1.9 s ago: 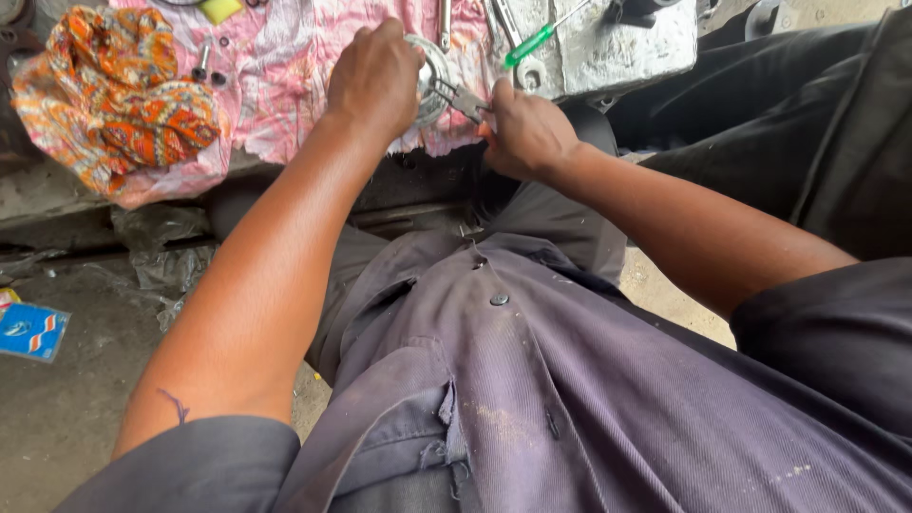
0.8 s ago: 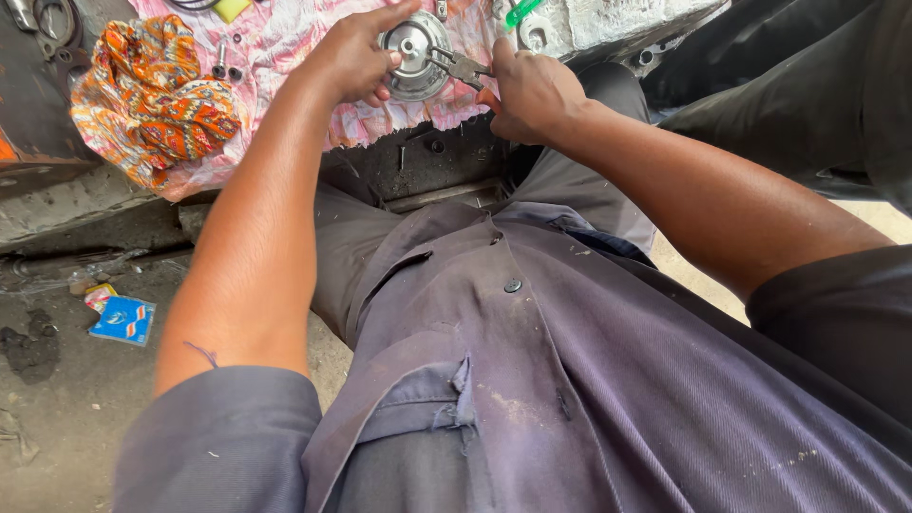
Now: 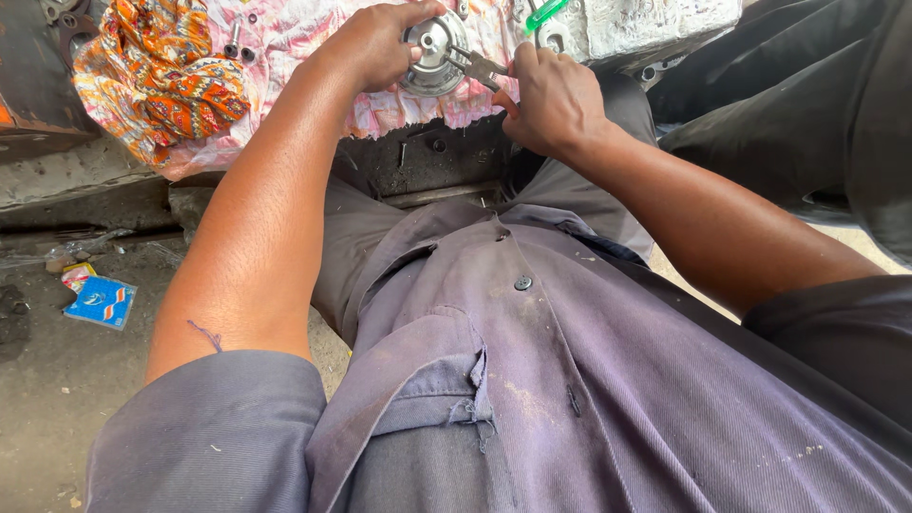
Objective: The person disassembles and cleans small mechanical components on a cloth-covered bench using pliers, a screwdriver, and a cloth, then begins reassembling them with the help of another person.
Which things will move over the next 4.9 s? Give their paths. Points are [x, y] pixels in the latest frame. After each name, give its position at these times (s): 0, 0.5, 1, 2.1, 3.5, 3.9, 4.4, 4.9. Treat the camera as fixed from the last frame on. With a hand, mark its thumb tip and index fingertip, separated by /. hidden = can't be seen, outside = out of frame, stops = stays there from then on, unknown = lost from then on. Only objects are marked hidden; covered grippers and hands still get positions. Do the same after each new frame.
red-handled circlip pliers: [493, 77] [492, 78] [497, 74] [500, 59] [494, 62] [477, 50] [468, 10] outside
left hand: [425, 49]/outside [423, 51]/[441, 5] [428, 47]/outside [415, 43]/outside [413, 44]/outside stops
right hand: [502, 106]/[522, 72] [503, 103]/[529, 72] [507, 105]/[532, 74] [508, 101]/[528, 61] [484, 68]/[495, 39] [475, 88]/[510, 35] [484, 69]/[512, 16] outside

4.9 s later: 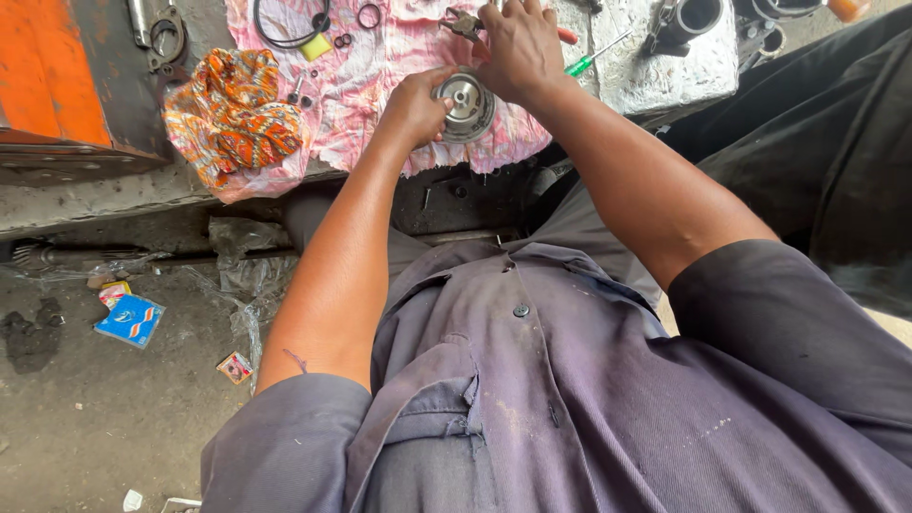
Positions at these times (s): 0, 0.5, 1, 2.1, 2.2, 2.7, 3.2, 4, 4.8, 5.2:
round silver metal piston: [463, 105] [462, 106] [457, 98] [478, 93] [480, 91] [497, 89] [515, 111] [500, 106] [476, 107] [473, 106]
red-handled circlip pliers: [482, 29] [514, 33] stops
left hand: [455, 105]/[460, 67] [455, 105]/[458, 68] [452, 99]/[455, 66] [452, 26]/[454, 84] [454, 26]/[448, 87] [457, 66]/[464, 77] [473, 71]/[486, 84] [456, 62]/[476, 76] [464, 82]/[461, 51] [472, 92]/[454, 83]
right hand: [477, 57]/[490, 28] [486, 67]/[489, 30] [449, 129]/[452, 81] [497, 47]/[458, 66] [506, 39]/[474, 58] [531, 48]/[521, 73] [558, 55]/[524, 86] [536, 36]/[509, 75] [497, 99]/[478, 83] [493, 96]/[489, 82]

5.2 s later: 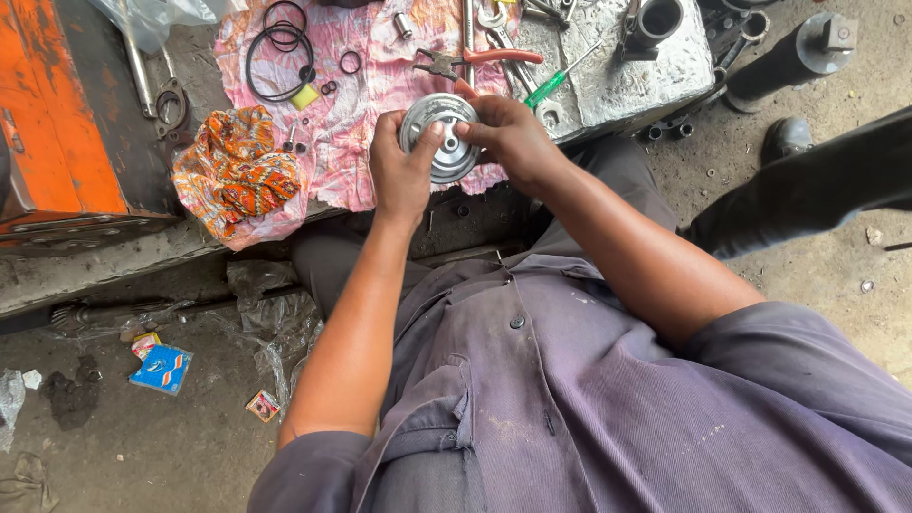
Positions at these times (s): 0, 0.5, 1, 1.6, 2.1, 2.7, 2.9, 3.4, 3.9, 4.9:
round silver metal piston: [442, 138] [437, 134] [431, 123] [426, 123] [428, 139] [431, 134] [432, 135] [428, 133] [430, 133] [425, 128]
left hand: [438, 126]/[421, 120] [442, 129]/[413, 101] [426, 121]/[392, 81] [423, 121]/[399, 95] [419, 128]/[410, 110] [448, 144]/[412, 112] [447, 141]/[413, 113] [442, 136]/[411, 113] [417, 131]/[410, 108] [419, 120]/[415, 103]
right hand: [458, 127]/[455, 114] [452, 130]/[448, 96] [446, 119]/[447, 86] [435, 117]/[437, 82] [435, 148]/[443, 98] [437, 150]/[441, 109] [440, 150]/[445, 113] [437, 145]/[440, 116] [430, 137]/[435, 119] [425, 138]/[443, 105]

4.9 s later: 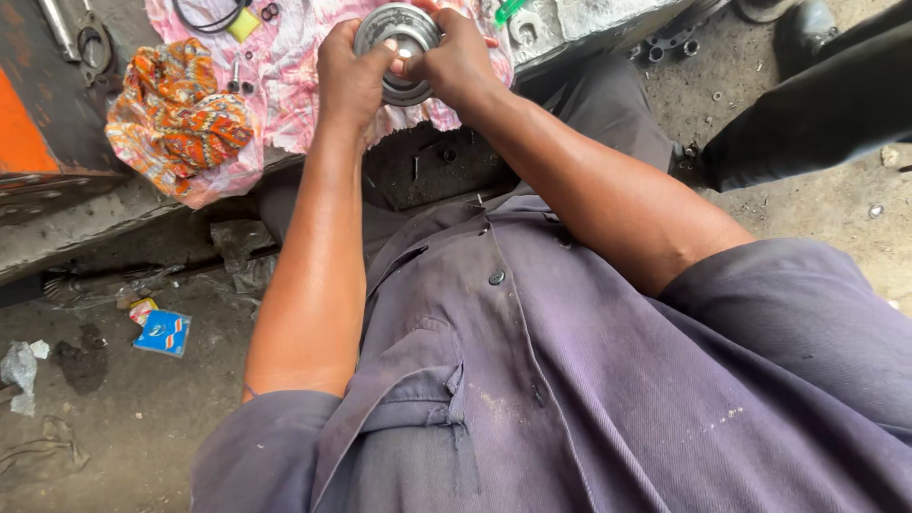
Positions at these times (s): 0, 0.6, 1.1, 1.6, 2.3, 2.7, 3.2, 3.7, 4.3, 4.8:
round silver metal piston: [398, 53] [404, 60] [401, 43] [406, 45] [394, 51] [401, 55] [400, 63] [409, 65] [399, 73] [392, 63]
left hand: [388, 42]/[384, 22] [384, 39]/[378, 23] [377, 40]/[361, 29] [370, 40]/[378, 14] [382, 44]/[363, 4] [397, 61]/[388, 26] [393, 63]/[374, 42] [376, 47]/[386, 37] [353, 48]/[378, 51] [369, 54]/[381, 47]
right hand: [398, 66]/[418, 24] [409, 58]/[412, 28] [397, 30]/[409, 21] [389, 30]/[397, 7] [387, 69]/[408, 14] [402, 86]/[405, 11] [398, 92]/[407, 20] [419, 73]/[412, 16] [430, 23]/[423, 9] [404, 107]/[406, 5]

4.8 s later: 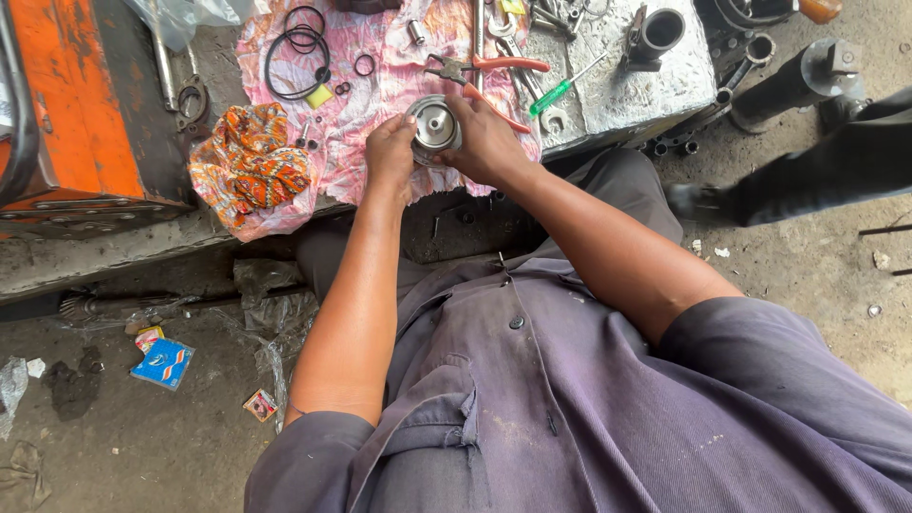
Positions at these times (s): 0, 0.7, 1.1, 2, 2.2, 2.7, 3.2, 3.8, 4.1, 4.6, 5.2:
orange patterned rag: hidden [242, 152] [119, 149] [394, 117] [397, 131] [455, 129] [425, 134] [443, 135] [394, 116] [409, 129] [582, 157]
left hand: [411, 119]/[420, 115] [270, 175]/[209, 137] [152, 197]/[143, 201] [446, 150]/[426, 108] [453, 155]/[431, 114] [457, 161]/[409, 102] [459, 170]/[409, 101] [452, 159]/[416, 104] [457, 155]/[427, 115] [465, 166]/[418, 101] [468, 153]/[414, 95]
right hand: [437, 164]/[449, 85] [468, 159]/[478, 106] [458, 165]/[463, 128] [423, 137]/[419, 119] [425, 154]/[432, 145] [482, 143]/[469, 108] [454, 149]/[437, 121] [445, 116]/[444, 105] [420, 134]/[429, 123] [431, 134]/[417, 99] [587, 145]/[573, 134]

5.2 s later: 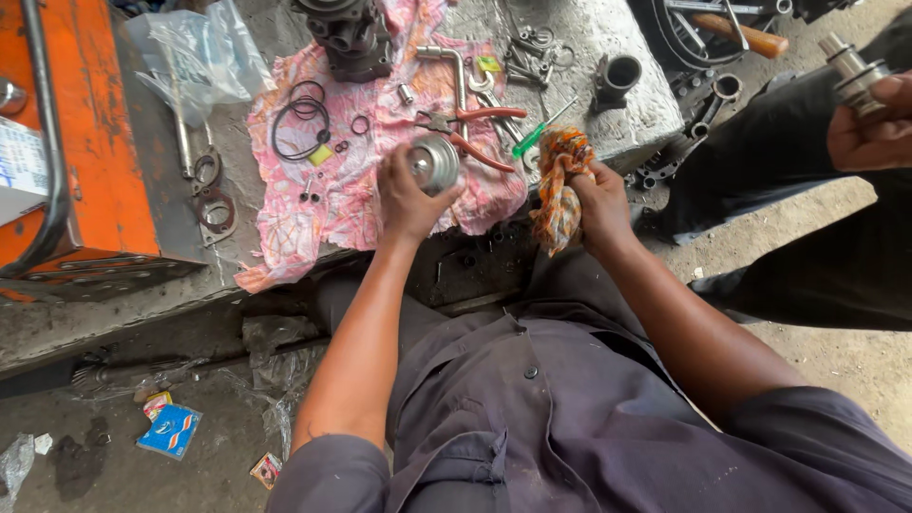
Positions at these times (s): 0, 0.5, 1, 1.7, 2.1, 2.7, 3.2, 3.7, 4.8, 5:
round silver metal piston: [432, 164] [426, 228] [434, 236] [420, 239] [410, 241] [402, 214] [421, 219] [431, 250] [407, 261] [409, 270]
orange patterned rag: [560, 185] [538, 217] [515, 188] [413, 233] [455, 234] [456, 188] [402, 134] stops
green-handled screwdriver: [543, 128] [543, 128] [543, 128] [543, 128] [543, 128] [543, 128] [543, 128] [543, 128] [517, 281] [489, 297]
left hand: [461, 191]/[408, 143] [359, 224]/[443, 202] [373, 224]/[448, 209] [383, 227]/[432, 206] [463, 289]/[375, 223] [447, 231]/[352, 183] [458, 246]/[384, 175] [357, 228]/[434, 208] [334, 260]/[402, 219] [353, 262]/[404, 224]
right hand: [568, 175]/[554, 166] [542, 207]/[525, 202] [517, 187]/[513, 174] [453, 257]/[436, 226] [464, 238]/[453, 225] [460, 155]/[451, 155] [449, 192]/[445, 186] [450, 234]/[435, 228] [537, 296]/[505, 278] [496, 311]/[483, 313]

